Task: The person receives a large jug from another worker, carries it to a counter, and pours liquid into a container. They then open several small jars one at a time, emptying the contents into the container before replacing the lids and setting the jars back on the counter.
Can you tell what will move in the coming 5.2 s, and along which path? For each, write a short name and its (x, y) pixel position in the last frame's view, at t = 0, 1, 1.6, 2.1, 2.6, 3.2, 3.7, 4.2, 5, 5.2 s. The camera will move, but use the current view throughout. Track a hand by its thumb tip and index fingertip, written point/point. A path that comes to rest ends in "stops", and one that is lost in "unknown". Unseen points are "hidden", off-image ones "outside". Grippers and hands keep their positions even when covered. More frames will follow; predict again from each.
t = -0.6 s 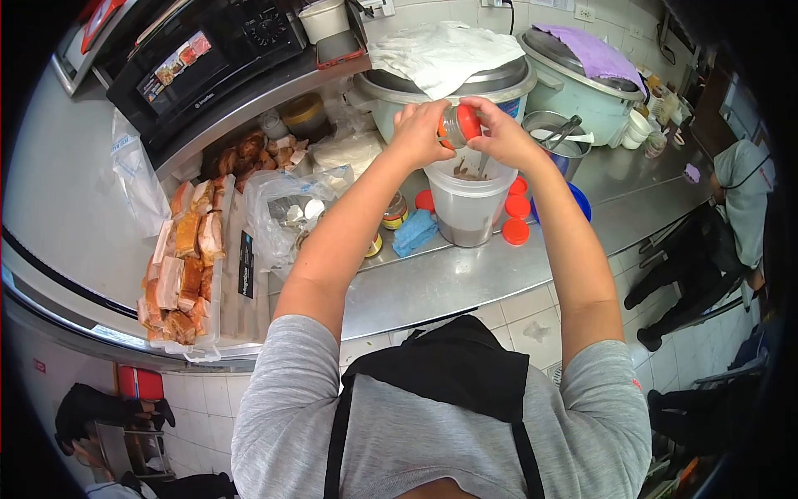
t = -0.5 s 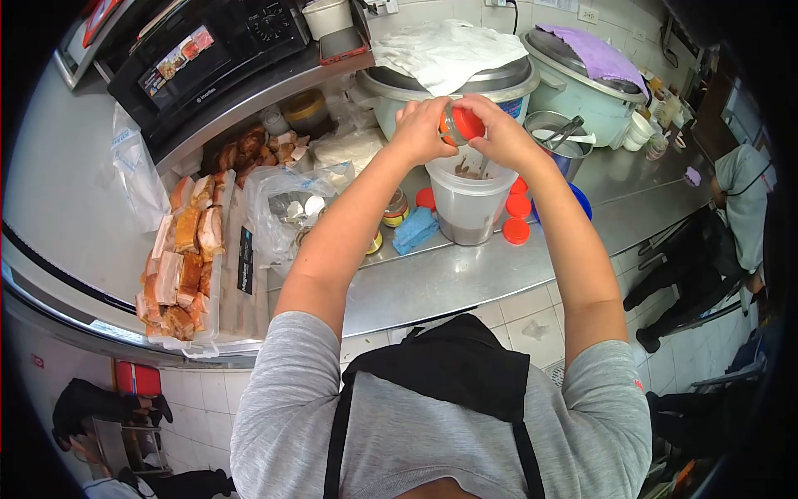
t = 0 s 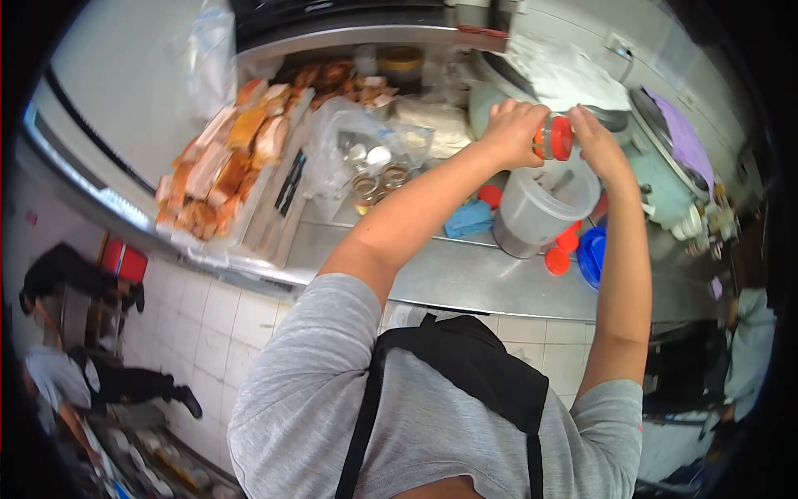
empty glass jar with red lid: (550, 137) (372, 130) (375, 135) (342, 152) (348, 156) (339, 154) stops
open glass jar with yellow label: (380, 201) (380, 201) (380, 201) (380, 201) (380, 201) (380, 201) (384, 214) stops
red jar lid: (556, 261) (556, 261) (556, 261) (556, 261) (556, 261) (549, 287) (408, 197) (559, 309) (379, 153) (366, 141)
left hand: (538, 161)/(546, 112) (382, 153)/(371, 110) (383, 163)/(380, 120) (345, 162)/(347, 140) (359, 141)/(354, 125) (372, 213)/(352, 196) (399, 229)/(371, 206) (398, 237)/(374, 212) stops
right hand: (570, 107)/(572, 133) (372, 114)/(398, 117) (377, 151)/(391, 117) (513, 117)/(524, 86) (560, 271)/(576, 251) (539, 285)/(552, 269) (412, 200)/(405, 181) (548, 308)/(561, 288) (376, 160)/(371, 135) (351, 126)/(358, 112)

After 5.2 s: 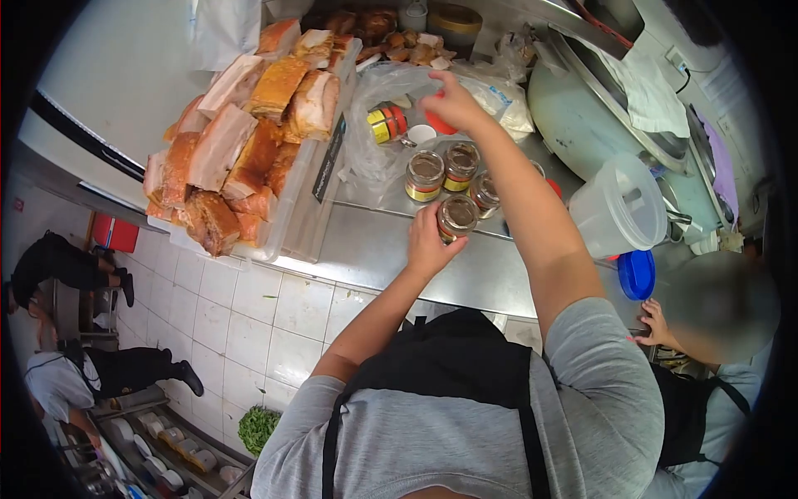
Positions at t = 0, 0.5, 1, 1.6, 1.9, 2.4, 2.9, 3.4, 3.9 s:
open glass jar with yellow label: (456, 218) (461, 225) (462, 236) (460, 251) stops
red jar lid: (440, 117) (531, 222) (543, 279) (548, 340) (531, 335) (520, 315) (507, 288) (482, 253) (488, 248)
left hand: (462, 238)/(438, 202) (468, 247)/(447, 208) (466, 260)/(445, 220) (466, 274)/(443, 235) unknown
right hand: (427, 97)/(430, 79) (526, 208)/(517, 195) (562, 255)/(539, 249) (567, 308)/(544, 308) (559, 303)/(533, 299) (551, 290)/(529, 284) (537, 264)/(508, 261) (468, 257)/(493, 216) (479, 252)/(493, 216)

